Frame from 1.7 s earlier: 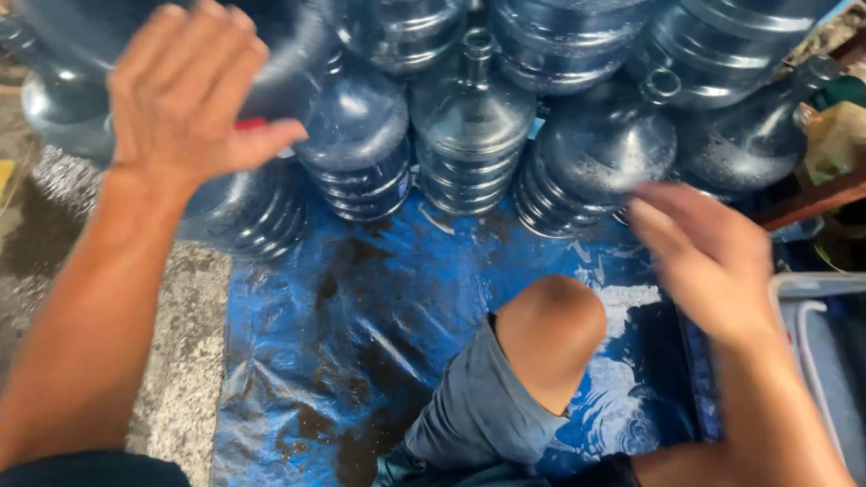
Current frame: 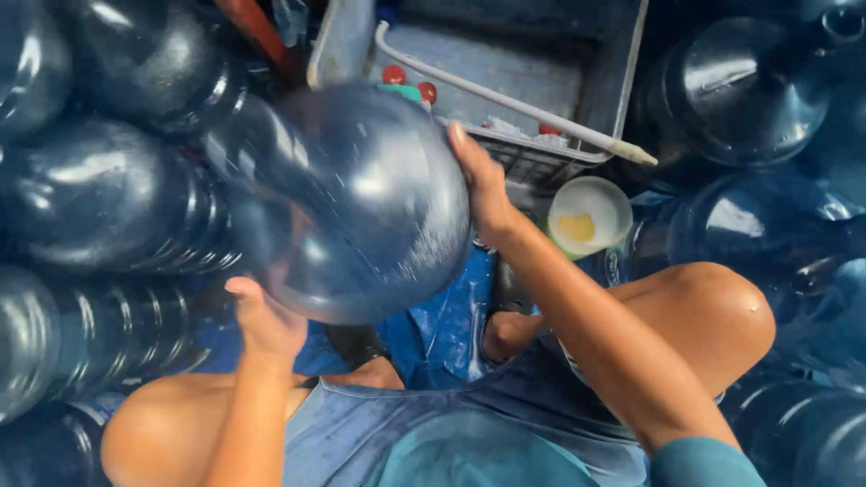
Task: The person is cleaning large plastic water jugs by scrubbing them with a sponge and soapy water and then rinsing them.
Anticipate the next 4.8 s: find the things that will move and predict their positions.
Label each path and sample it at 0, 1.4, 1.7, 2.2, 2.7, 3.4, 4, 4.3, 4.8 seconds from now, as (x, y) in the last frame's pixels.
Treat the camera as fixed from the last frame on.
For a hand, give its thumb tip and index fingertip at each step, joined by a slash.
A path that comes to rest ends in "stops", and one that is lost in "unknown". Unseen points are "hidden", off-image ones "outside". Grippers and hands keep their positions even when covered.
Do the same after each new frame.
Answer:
large clear blue water jug with red label: (355, 203) (394, 236) (360, 232) (343, 238) (349, 236) (330, 237) (327, 235) stops
yellow sponge: (575, 227) (571, 228) (592, 203) (591, 206) (555, 212) (557, 201) (388, 280) (341, 261) (337, 292)
left hand: (233, 286)/(273, 244) (425, 232)/(418, 228) (338, 215)/(322, 213) (316, 220)/(295, 215) (319, 219)/(297, 213) (301, 210)/(277, 180) (290, 216)/(267, 204) (297, 220)/(279, 205) (285, 215)/(267, 204)
right hand: (444, 127)/(417, 124) (567, 233)/(575, 221) (587, 202)/(597, 203) (580, 204)/(575, 205) (542, 220)/(547, 217) (558, 204)/(562, 200) (361, 300)/(356, 278) (332, 263)/(318, 249) (335, 292)/(304, 271)

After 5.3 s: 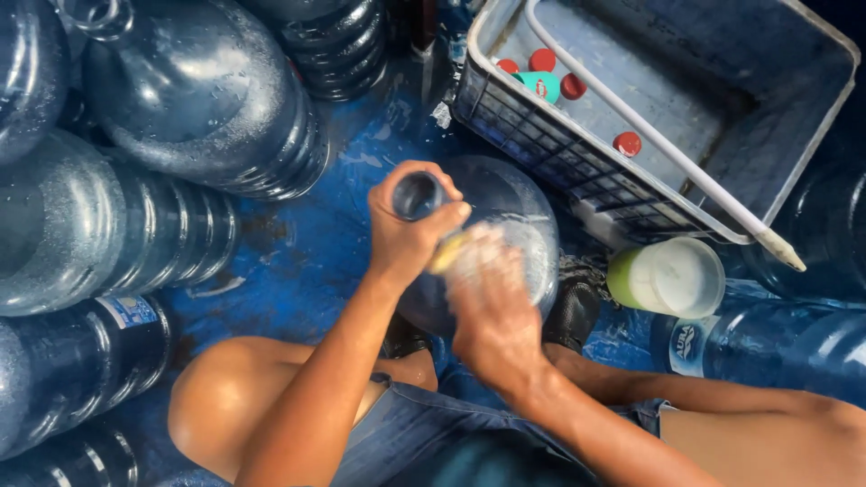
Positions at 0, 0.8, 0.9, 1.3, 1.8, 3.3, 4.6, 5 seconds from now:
large clear blue water jug with red label: (474, 241) (467, 249) (469, 249) (453, 247) (450, 247) (458, 264) stops
yellow sponge: (457, 252) (497, 192) (460, 181) (462, 249) (527, 243) (487, 234) (485, 210) (490, 191)
left hand: (468, 208)/(448, 189) (440, 214)/(434, 177) (443, 219)/(437, 182) (431, 194)/(412, 168) (422, 183)/(407, 170) (460, 234)/(448, 204) (458, 237)/(455, 202) (450, 226)/(448, 187)
right hand: (458, 283)/(455, 242) (499, 222)/(484, 186) (488, 221)/(460, 183) (490, 266)/(463, 236) (507, 271)/(516, 239) (479, 258)/(474, 228) (492, 239)/(482, 202) (496, 208)/(487, 176)

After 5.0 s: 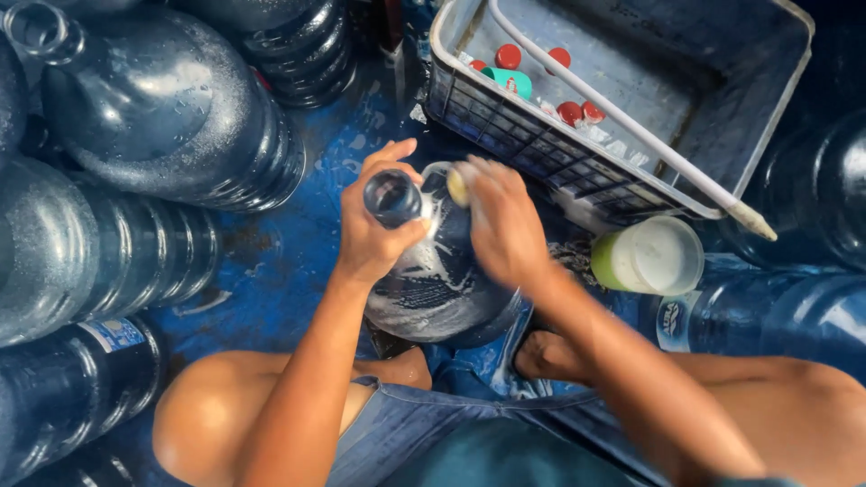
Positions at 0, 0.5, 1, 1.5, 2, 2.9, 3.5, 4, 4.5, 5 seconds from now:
large clear blue water jug with red label: (436, 257) (424, 247) (427, 234) (423, 236) (428, 227) (436, 260) (418, 247) (422, 257) (442, 261) (419, 246)
yellow sponge: (461, 185) (459, 253) (418, 306) (431, 294) (457, 290) (455, 173) (487, 261) (492, 252) (452, 198) (447, 277)
left hand: (424, 223)/(419, 184) (397, 194)/(386, 180) (375, 171)/(352, 168) (380, 184)/(356, 175) (385, 171)/(360, 161) (440, 227)/(434, 202) (402, 195)/(384, 184) (414, 245)/(402, 219) (443, 224)/(427, 198) (377, 184)/(359, 178)
right hand: (470, 202)/(457, 171) (477, 274)/(470, 246) (411, 329)/(379, 319) (436, 328)/(417, 299) (468, 284)/(448, 264) (455, 198)/(443, 185) (487, 270)/(481, 240) (480, 275)/(479, 240) (453, 216)/(446, 191) (451, 295)/(437, 262)

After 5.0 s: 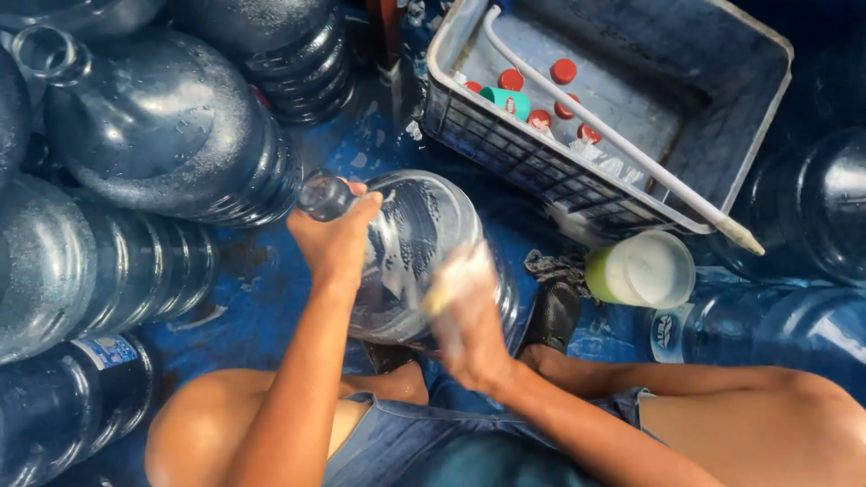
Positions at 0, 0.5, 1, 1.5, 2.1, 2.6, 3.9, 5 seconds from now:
large clear blue water jug with red label: (417, 260) (410, 257) (405, 251) (406, 240) (414, 248) (415, 236) (404, 238) (406, 255)
yellow sponge: (444, 291) (420, 287) (445, 296) (507, 272) (498, 244) (502, 250) (493, 217) (481, 270)
left hand: (377, 198)/(359, 192) (358, 188)/(327, 188) (316, 179)/(276, 195) (328, 177)/(284, 187) (342, 196)/(314, 191) (329, 181)/(301, 186) (312, 181)/(292, 185) (335, 203)/(315, 185)
right hand: (448, 309)/(435, 276) (421, 299)/(415, 268) (456, 306)/(469, 270) (489, 279)/(508, 257) (488, 247)/(502, 234) (479, 269)/(494, 236) (483, 217)/(489, 203) (471, 279)/(493, 246)

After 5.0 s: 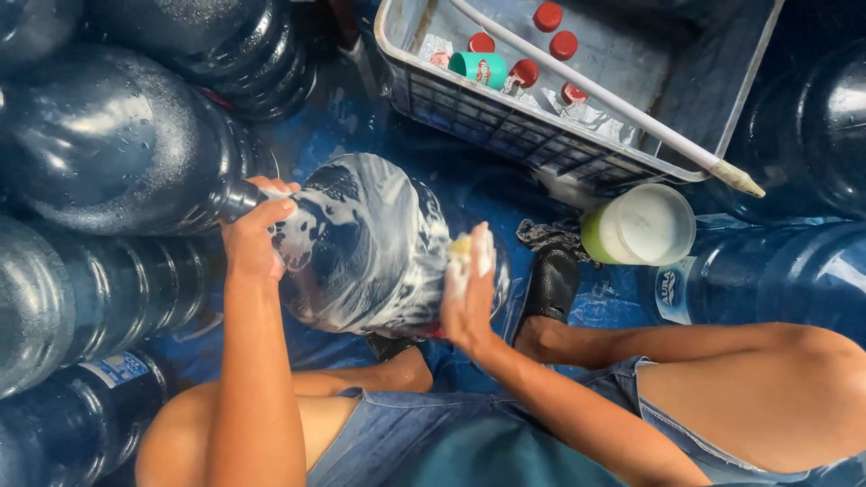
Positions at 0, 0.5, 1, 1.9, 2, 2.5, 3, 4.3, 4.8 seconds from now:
large clear blue water jug with red label: (382, 248) (389, 259) (389, 260) (390, 240) (393, 241) (393, 246) (391, 236) (396, 253) (397, 272)
yellow sponge: (464, 252) (426, 182) (441, 190) (417, 156) (416, 161) (435, 173) (429, 269) (432, 267) (438, 188)
left hand: (299, 206)/(277, 191) (322, 220)/(299, 202) (325, 233)/(306, 208) (311, 192)/(283, 196) (307, 193)/(283, 196) (311, 194)/(284, 198) (276, 196)/(228, 232) (309, 210)/(280, 201) (344, 224)/(314, 201)
right hand: (455, 262)/(474, 226) (425, 186)/(406, 178) (434, 186)/(433, 184) (402, 158)/(409, 157) (408, 165)/(413, 153) (429, 177)/(425, 175) (414, 273)/(413, 250) (425, 278)/(425, 241) (427, 200)/(417, 190)

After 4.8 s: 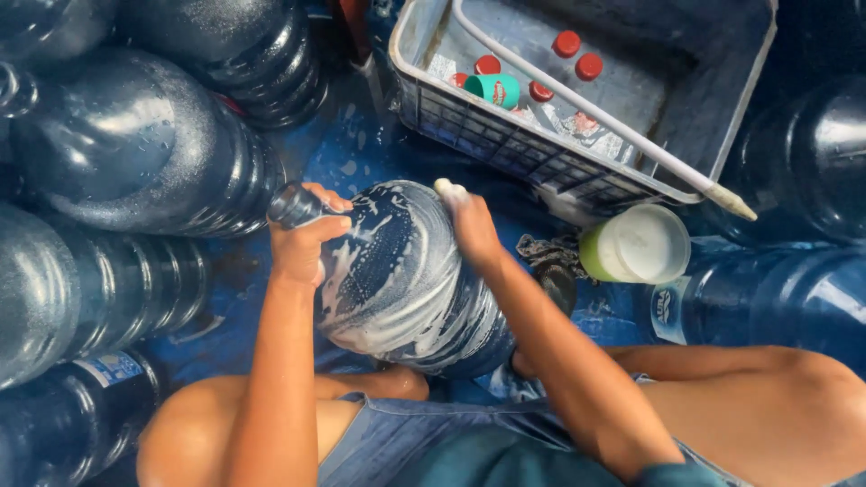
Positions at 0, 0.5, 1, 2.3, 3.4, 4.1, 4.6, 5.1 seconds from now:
large clear blue water jug with red label: (406, 275) (406, 275) (405, 272) (399, 269) (413, 267) (402, 256) (397, 263) (401, 239)
yellow sponge: (449, 193) (465, 207) (425, 260) (451, 314) (447, 190) (448, 195) (458, 215) (512, 234)
left hand: (355, 224)/(327, 200) (350, 226)/(325, 201) (332, 195)/(290, 191) (319, 191)/(275, 192) (349, 225)/(324, 203) (328, 195)/(295, 191) (327, 209)/(299, 199) (306, 194)/(276, 191)
right hand: (439, 204)/(428, 194) (459, 203)/(454, 196) (403, 294)/(394, 255) (442, 331)/(455, 280) (450, 202)/(441, 204) (449, 207)/(452, 210) (454, 223)/(454, 208) (500, 230)/(499, 216)

